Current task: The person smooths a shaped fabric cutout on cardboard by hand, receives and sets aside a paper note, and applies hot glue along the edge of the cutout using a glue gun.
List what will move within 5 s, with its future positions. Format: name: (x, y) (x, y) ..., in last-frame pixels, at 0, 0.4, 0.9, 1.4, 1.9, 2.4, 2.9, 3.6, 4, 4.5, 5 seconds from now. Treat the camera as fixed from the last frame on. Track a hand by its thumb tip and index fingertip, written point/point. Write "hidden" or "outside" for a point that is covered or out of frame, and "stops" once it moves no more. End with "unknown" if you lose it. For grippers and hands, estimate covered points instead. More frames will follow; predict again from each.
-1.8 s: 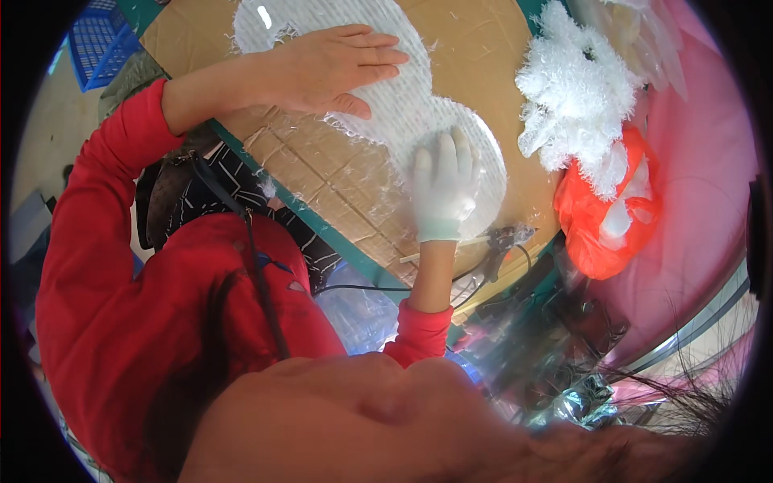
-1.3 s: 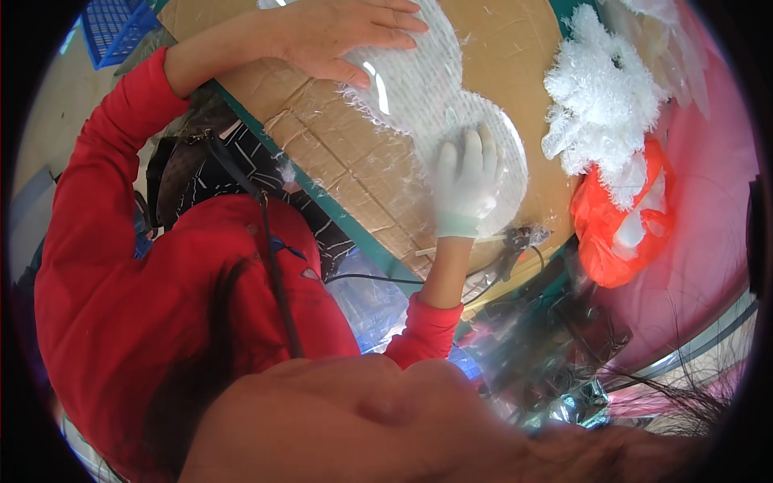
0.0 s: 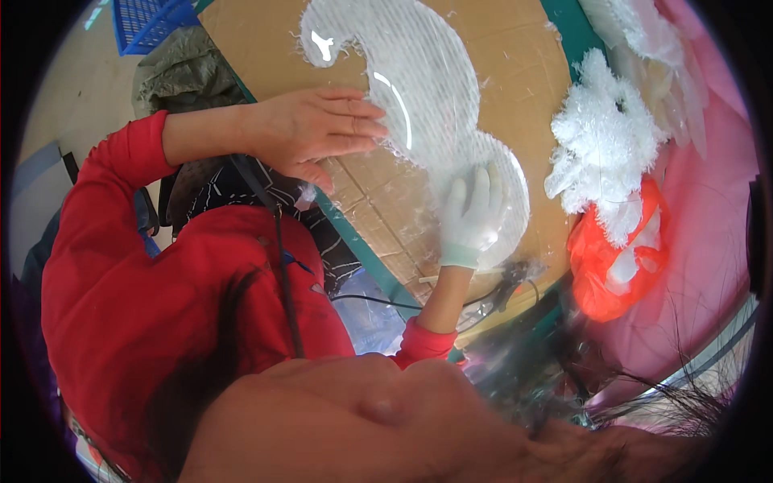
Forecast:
left hand: (324, 182)/(368, 143) (319, 159)/(351, 109) (297, 74)/(314, 26) (324, 39)/(343, 25) (329, 43)/(345, 26) (329, 44)/(340, 31) (331, 44)/(349, 31) (322, 48)/(348, 42) (334, 40)/(351, 34) (352, 55)/(370, 30) (337, 94)/(359, 55)
right hand: (458, 182)/(478, 169) (459, 182)/(479, 167) (462, 183)/(481, 170) (466, 185)/(485, 173) (461, 173)/(478, 157) (390, 71)/(394, 51) (367, 73)/(379, 48) (368, 78)/(374, 56) (369, 74)/(386, 53) (373, 69)/(378, 54) (380, 72)/(387, 54)

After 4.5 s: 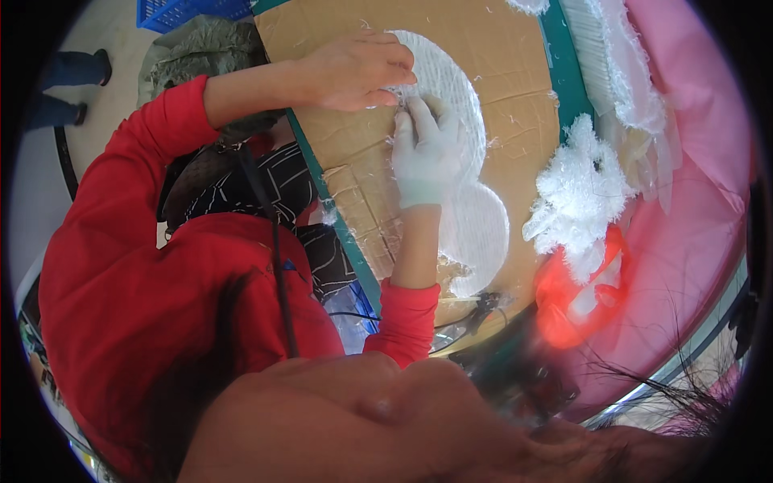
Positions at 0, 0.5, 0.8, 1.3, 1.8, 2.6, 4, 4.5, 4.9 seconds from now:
white mustache-shaped fabric cutout: (453, 192) (453, 192) (451, 193) (450, 187) (457, 124) (457, 190) stops
left hand: (389, 99)/(409, 80) (366, 131)/(394, 100) (364, 135)/(390, 105) (360, 132)/(386, 96) (384, 138)/(396, 107) (380, 84)/(404, 58) (422, 41)/(428, 32) (415, 48)/(434, 30) (413, 45)/(432, 28)

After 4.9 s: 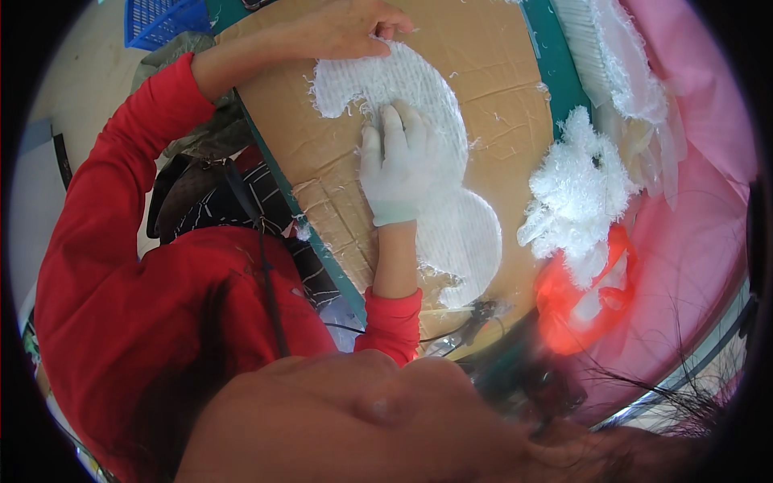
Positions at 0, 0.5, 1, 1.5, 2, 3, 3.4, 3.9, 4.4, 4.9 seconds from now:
left hand: (382, 46)/(402, 26) (373, 35)/(392, 20) (361, 41)/(383, 24) (374, 38)/(388, 25) (367, 36)/(386, 23) (377, 17)/(390, 4) (360, 30)/(379, 14) (358, 33)/(364, 23) (363, 42)/(383, 23) (364, 44)/(387, 18)

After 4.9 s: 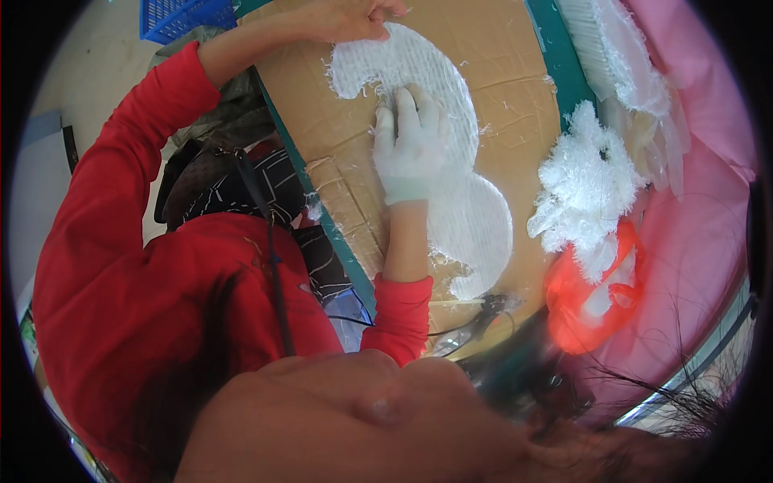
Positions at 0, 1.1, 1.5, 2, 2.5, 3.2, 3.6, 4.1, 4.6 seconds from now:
left hand: (378, 34)/(399, 11) (376, 34)/(396, 13) (378, 32)/(400, 12) (379, 31)/(398, 9) (379, 33)/(395, 12) (374, 32)/(389, 14) (398, 74)/(412, 71) (383, 79)/(406, 80) (385, 87)/(404, 81)

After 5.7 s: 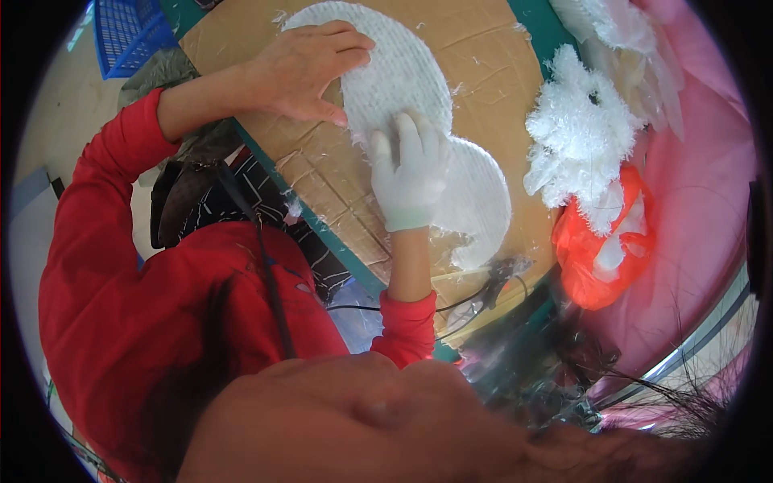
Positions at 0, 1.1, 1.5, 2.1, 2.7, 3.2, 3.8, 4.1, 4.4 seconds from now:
left hand: (333, 109)/(362, 56) (395, 35)/(408, 25) (400, 29)/(397, 27) (360, 95)/(385, 82) (360, 94)/(387, 82) (358, 92)/(384, 81) (361, 85)/(392, 76) stops
right hand: (372, 137)/(401, 115) (377, 121)/(394, 100) (377, 122)/(395, 101) (377, 121)/(396, 99) (382, 117)/(398, 99) (409, 134)/(427, 116) (438, 180)/(450, 169) unknown

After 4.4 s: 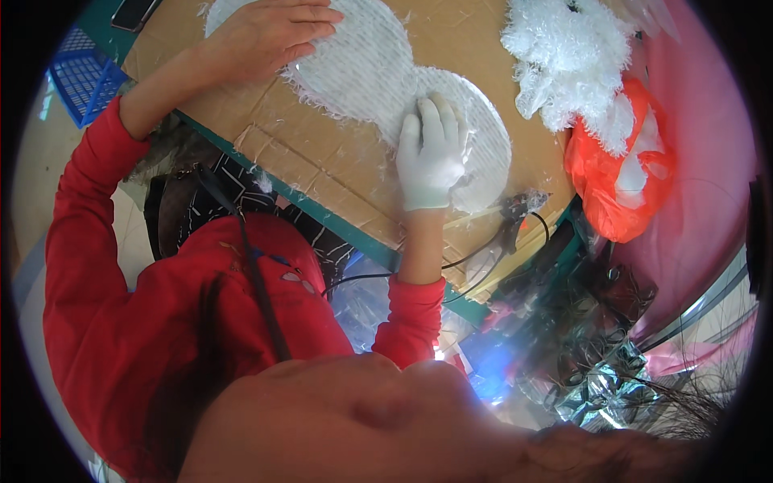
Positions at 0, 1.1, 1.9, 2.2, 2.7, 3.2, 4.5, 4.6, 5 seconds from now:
white mustache-shaped fabric cutout: (394, 95) (394, 95) (394, 88) (393, 84) (399, 79) (397, 72) (397, 71) (399, 71) (404, 73)
black hot glue gun: (516, 209) (516, 209) (516, 209) (516, 209) (516, 209) (514, 204) (523, 198) stops
left hand: (304, 42)/(329, 25) (332, 79)/(352, 52) (331, 69)/(356, 55) (375, 104)/(402, 98) (410, 124)/(429, 124) (420, 131)/(423, 124) (451, 142)/(450, 134) stops
right hand: (412, 116)/(423, 103) (418, 115)/(427, 100) (442, 138)/(448, 129) (440, 138)/(447, 128) (452, 151)/(460, 142) (499, 213)/(525, 212) (509, 204)/(532, 205) (509, 203)/(533, 206) (511, 196)/(532, 205)

